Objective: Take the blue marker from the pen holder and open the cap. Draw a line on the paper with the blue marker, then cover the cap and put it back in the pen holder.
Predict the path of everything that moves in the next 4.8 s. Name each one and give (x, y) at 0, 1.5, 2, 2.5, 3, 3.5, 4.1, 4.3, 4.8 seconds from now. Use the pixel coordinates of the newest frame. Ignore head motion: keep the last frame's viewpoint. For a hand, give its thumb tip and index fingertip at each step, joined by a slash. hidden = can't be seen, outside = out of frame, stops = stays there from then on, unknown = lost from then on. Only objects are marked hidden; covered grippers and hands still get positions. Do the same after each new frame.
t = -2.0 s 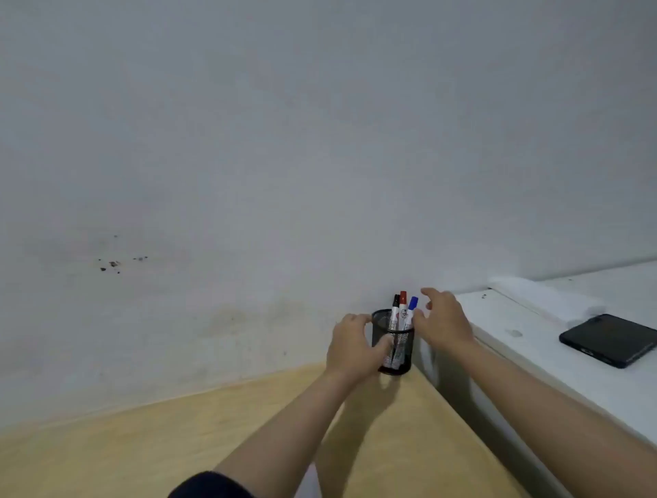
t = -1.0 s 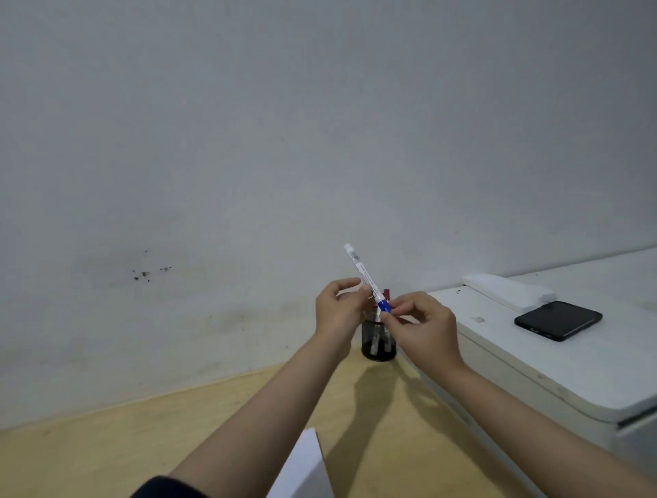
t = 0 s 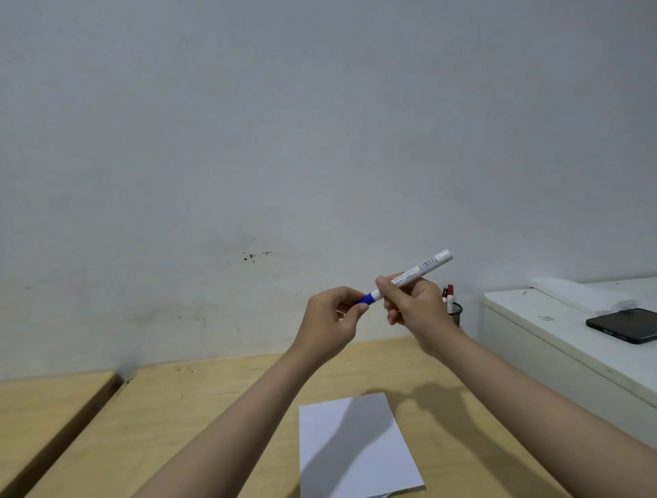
blue marker: (406, 278) (353, 367) (332, 384) (329, 388) (341, 380) (364, 369) (389, 357) (392, 356) (381, 338)
blue marker cap: (366, 300) (306, 387) (306, 387) (306, 387) (306, 387) (306, 387) (335, 348) (341, 351) (335, 329)
left hand: (364, 303)/(370, 302) (298, 405)/(294, 395) (306, 431)/(302, 421) (304, 431)/(302, 420) (305, 431)/(302, 423) (299, 388)/(317, 375) (329, 346)/(334, 342) (336, 350)/(341, 348) (328, 325)/(332, 326)
right hand: (377, 279)/(378, 287) (327, 374)/(324, 371) (310, 398)/(308, 398) (307, 403)/(305, 401) (316, 388)/(312, 386) (340, 360)/(338, 356) (356, 350)/(351, 346) (356, 353)/(350, 347) (346, 344)/(338, 344)

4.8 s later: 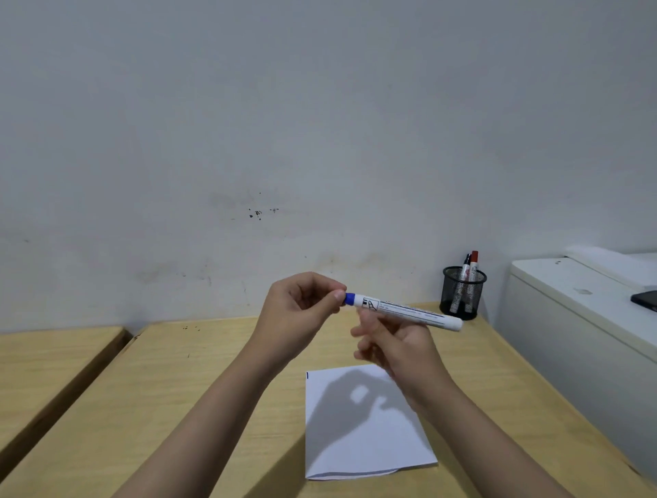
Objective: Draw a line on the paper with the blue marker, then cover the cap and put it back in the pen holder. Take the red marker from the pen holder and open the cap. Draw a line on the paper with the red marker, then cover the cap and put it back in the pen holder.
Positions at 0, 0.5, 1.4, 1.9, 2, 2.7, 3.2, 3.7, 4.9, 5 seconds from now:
blue marker: (401, 311) (413, 310) (477, 277) (468, 282) stops
red marker: (471, 280) (471, 280) (471, 280) (471, 266) (475, 258) (442, 269) (430, 323) (430, 346) (366, 344) (348, 346)
blue marker cap: (349, 299) (397, 283) (483, 261) (475, 261) stops
red marker cap: (474, 257) (474, 257) (474, 257) (479, 247) (487, 240) (435, 283) (367, 340) (361, 359) (307, 356) (307, 356)
left hand: (340, 293)/(345, 295) (397, 267)/(394, 265) (464, 269)/(450, 275) (458, 271)/(452, 283) (458, 270)/(458, 279) (428, 286)/(438, 276) (370, 346)/(376, 338) (352, 351)/(364, 368) (310, 381)/(305, 377) (315, 393)/(304, 387)
right hand: (361, 317)/(351, 315) (406, 301)/(405, 274) (475, 276)/(480, 257) (473, 252)/(476, 248) (481, 243)/(485, 238) (447, 290)/(464, 267) (396, 326)/(394, 322) (376, 358)/(378, 356) (332, 344)/(331, 342) (320, 350)/(317, 350)

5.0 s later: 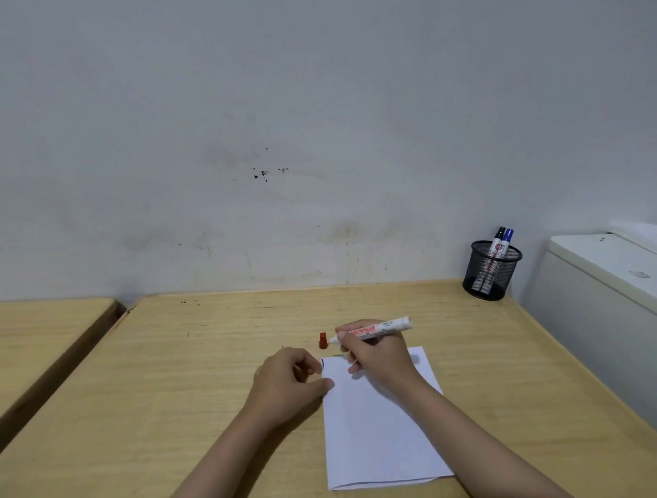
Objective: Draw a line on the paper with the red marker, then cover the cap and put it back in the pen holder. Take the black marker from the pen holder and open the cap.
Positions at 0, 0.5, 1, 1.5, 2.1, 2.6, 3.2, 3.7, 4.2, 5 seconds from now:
red marker: (371, 331) (363, 346) (362, 346) (385, 336) (417, 316) (441, 326) (430, 297) (470, 302) (544, 217) (524, 241)
red marker cap: (322, 340) (322, 340) (322, 340) (322, 340) (340, 310) (373, 318) (375, 295) (458, 279) (570, 189) hidden
left hand: (334, 384)/(320, 376) (337, 381)/(328, 370) (336, 381)/(327, 373) (320, 353)/(319, 353) (341, 313)/(343, 303) (373, 323)/(379, 313) (371, 294)/(375, 290) (457, 265)/(456, 262) (495, 251)/(485, 239) (504, 250)/(489, 245)
right hand: (339, 336)/(336, 336) (337, 351)/(333, 353) (337, 356)/(334, 362) (357, 334)/(349, 333) (382, 308)/(374, 304) (393, 322)/(408, 323) (393, 341)/(396, 346) (468, 308)/(467, 264) (546, 207)/(573, 183) (493, 234)/(502, 226)

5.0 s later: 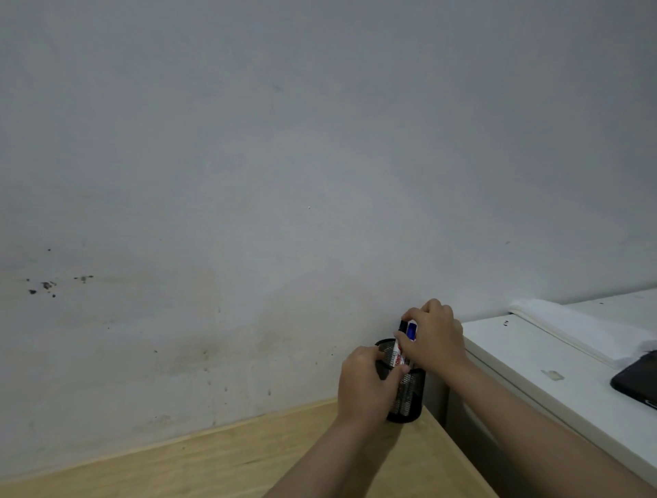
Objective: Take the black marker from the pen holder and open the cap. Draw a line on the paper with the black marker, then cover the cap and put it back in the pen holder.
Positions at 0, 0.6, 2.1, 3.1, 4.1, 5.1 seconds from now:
red marker: (422, 351) (411, 367) stops
black marker: (397, 351) (395, 339) outside outside outside outside
black marker cap: (403, 327) (426, 336) outside outside outside outside
left hand: (406, 359)/(391, 351) (383, 339)/(403, 359) outside outside outside outside
right hand: (395, 331)/(404, 319) (426, 336)/(432, 330) outside outside outside outside

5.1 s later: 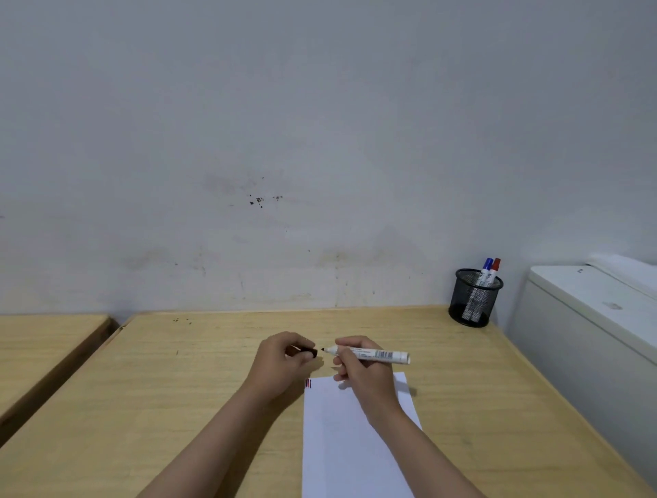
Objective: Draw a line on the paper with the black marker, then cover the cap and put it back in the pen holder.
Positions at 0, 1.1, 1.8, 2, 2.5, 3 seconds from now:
black marker: (368, 354) (385, 320) (387, 316) (439, 319) (531, 237) (493, 277)
black marker cap: (310, 352) (330, 330) (371, 305) (421, 284) (553, 210) (499, 262)
left hand: (310, 354)/(315, 350) (327, 331)/(335, 324) (374, 297)/(372, 300) (424, 271)/(415, 275) (485, 273)/(470, 270) (485, 278)/(466, 274)
right hand: (339, 349)/(337, 346) (349, 326)/(347, 318) (387, 326)/(390, 303) (425, 313)/(424, 275) (531, 230)/(553, 202) (485, 273)/(497, 256)

